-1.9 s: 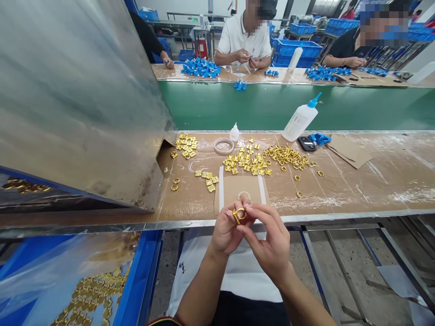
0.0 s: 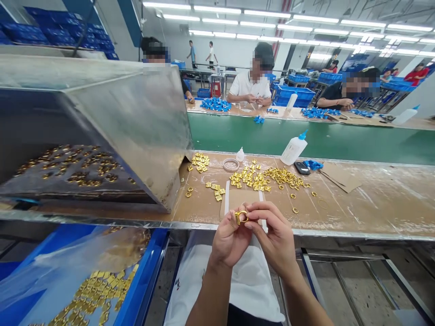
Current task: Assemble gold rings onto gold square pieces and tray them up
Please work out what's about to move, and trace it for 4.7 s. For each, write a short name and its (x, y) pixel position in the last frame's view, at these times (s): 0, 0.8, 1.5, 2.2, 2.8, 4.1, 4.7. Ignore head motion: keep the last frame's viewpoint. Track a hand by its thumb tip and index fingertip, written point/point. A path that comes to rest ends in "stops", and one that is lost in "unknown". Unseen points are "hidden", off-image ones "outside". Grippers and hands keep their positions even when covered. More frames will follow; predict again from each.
gold ring with square top: (241, 217) (232, 216) (232, 216) (229, 211) (233, 213) (235, 213) (231, 211)
left hand: (238, 207)/(241, 220) (228, 212)/(233, 217) (227, 210)/(234, 221) (226, 206)/(230, 216) (230, 204)/(234, 214) (231, 205)/(236, 216) (228, 203)/(230, 214)
right hand: (247, 218)/(244, 220) (239, 214)/(234, 215) (235, 210)/(232, 215) (237, 210)/(233, 210) (239, 214)/(237, 219) (240, 207)/(236, 214) (236, 212)/(233, 213)

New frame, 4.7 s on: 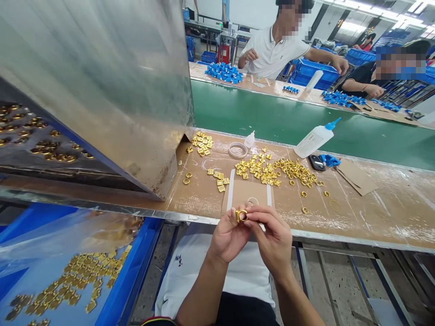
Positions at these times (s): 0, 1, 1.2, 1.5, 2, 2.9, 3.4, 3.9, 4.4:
gold ring with square top: (241, 216) (244, 221) (245, 223) (242, 219) (245, 220) (269, 157) hidden hidden hidden
left hand: (239, 207)/(239, 218) (244, 214)/(245, 224) (245, 216)/(247, 225) (242, 206)/(243, 221) (240, 210)/(243, 222) (231, 203)/(237, 212) (130, 252)/(140, 264) (118, 189)/(127, 198) (207, 175)/(214, 177)
right hand: (247, 217)/(244, 219) (250, 215)/(245, 220) (251, 215)/(247, 222) (248, 216)/(244, 216) (238, 226)/(234, 215) (267, 163)/(269, 163) (248, 148)/(257, 151) unknown

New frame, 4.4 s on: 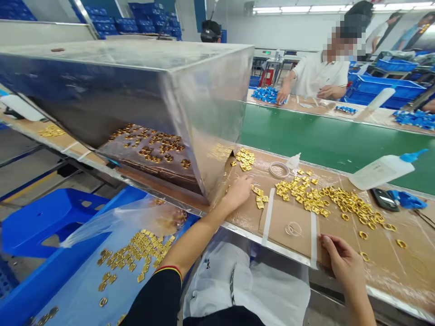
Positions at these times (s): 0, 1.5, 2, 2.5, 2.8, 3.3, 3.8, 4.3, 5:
gold square piece: hidden (278, 225) (278, 228) (278, 228) (280, 231) (282, 234) stops
thin wooden toothpick: hidden (298, 231) (300, 228) (301, 227) (304, 225) (298, 233) (293, 234) stops
left hand: (248, 189)/(254, 192) (280, 230)/(280, 224) (281, 232)/(281, 227) (280, 233)/(282, 227) (283, 235)/(284, 229) (286, 238)/(285, 233) stops
right hand: (319, 235)/(318, 238) (301, 234)/(295, 232) (303, 228)/(297, 229) (309, 227)/(304, 229) (313, 224)/(308, 228) (303, 235)/(298, 234) (297, 236)/(293, 235) stops

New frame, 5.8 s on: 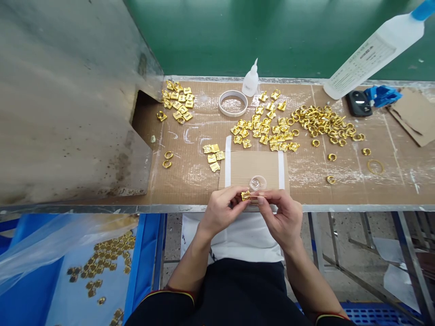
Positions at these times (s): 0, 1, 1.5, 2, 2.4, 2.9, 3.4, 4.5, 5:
thin wooden toothpick: (254, 197) (256, 196) (261, 180) (270, 182) (261, 194) (255, 195) stops
right hand: (258, 197)/(257, 198) (262, 197)/(261, 201) (265, 181)/(261, 186) (277, 183)/(275, 185) (268, 195)/(267, 195) (260, 195)/(258, 196) stops

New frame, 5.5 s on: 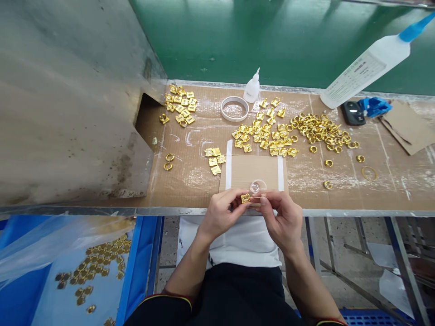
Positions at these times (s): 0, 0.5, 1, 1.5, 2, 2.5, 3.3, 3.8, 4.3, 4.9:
thin wooden toothpick: (256, 197) (265, 195) (262, 186) (272, 196) (256, 201) (255, 201) (255, 201) (254, 200) (268, 197) hidden
right hand: (260, 199)/(257, 200) (269, 196)/(266, 197) (267, 187)/(263, 191) (279, 197)/(279, 197) (263, 203)/(259, 202) (260, 202)/(256, 202) (261, 202)/(256, 202) (260, 202)/(255, 202) (273, 198)/(269, 198) (288, 199)/(288, 188)

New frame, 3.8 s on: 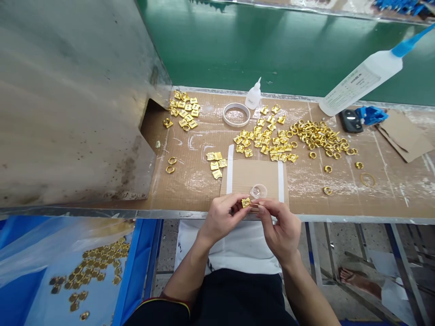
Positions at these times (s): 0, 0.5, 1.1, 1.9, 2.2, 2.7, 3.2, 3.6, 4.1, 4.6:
gold square piece: (246, 203) (244, 201) (240, 201) (127, 270) (117, 263) (119, 281) (124, 306) (248, 250) (276, 218) (265, 222)
thin wooden toothpick: (255, 205) (269, 201) hidden hidden hidden hidden hidden hidden hidden hidden
gold ring: hidden hidden hidden hidden hidden hidden hidden (276, 250) (300, 221) (287, 221)
left hand: (251, 206)/(251, 199) (247, 204)/(249, 199) (244, 208)/(245, 198) (122, 282)/(139, 253) (111, 268)/(122, 244) unknown
right hand: (260, 207)/(255, 206) (273, 203)/(270, 203) (288, 204)/(288, 193) outside unknown

